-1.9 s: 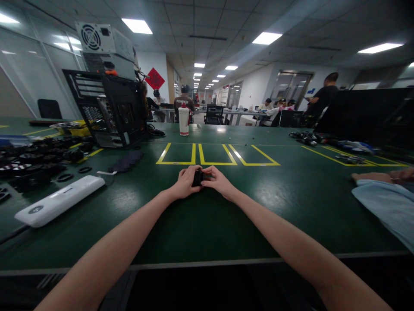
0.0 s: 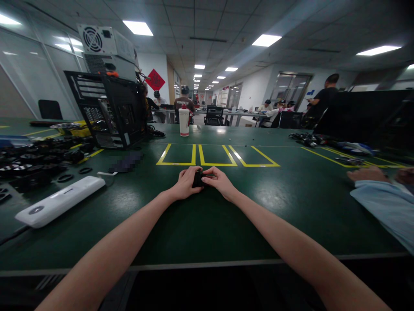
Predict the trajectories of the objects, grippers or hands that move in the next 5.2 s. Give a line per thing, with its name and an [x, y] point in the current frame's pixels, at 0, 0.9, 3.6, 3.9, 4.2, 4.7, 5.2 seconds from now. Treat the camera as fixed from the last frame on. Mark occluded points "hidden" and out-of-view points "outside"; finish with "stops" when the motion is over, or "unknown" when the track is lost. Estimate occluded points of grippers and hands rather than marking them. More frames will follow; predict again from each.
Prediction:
small black plastic assembly: [198, 179] [194, 177] hidden hidden hidden [186, 179] [202, 174]

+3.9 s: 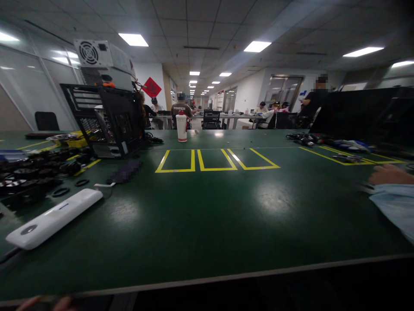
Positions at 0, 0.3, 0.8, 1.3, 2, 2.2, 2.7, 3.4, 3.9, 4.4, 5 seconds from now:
small black plastic assembly: hidden hidden [186, 187] [202, 181] [200, 182] [199, 181] [200, 184] [200, 188] stops

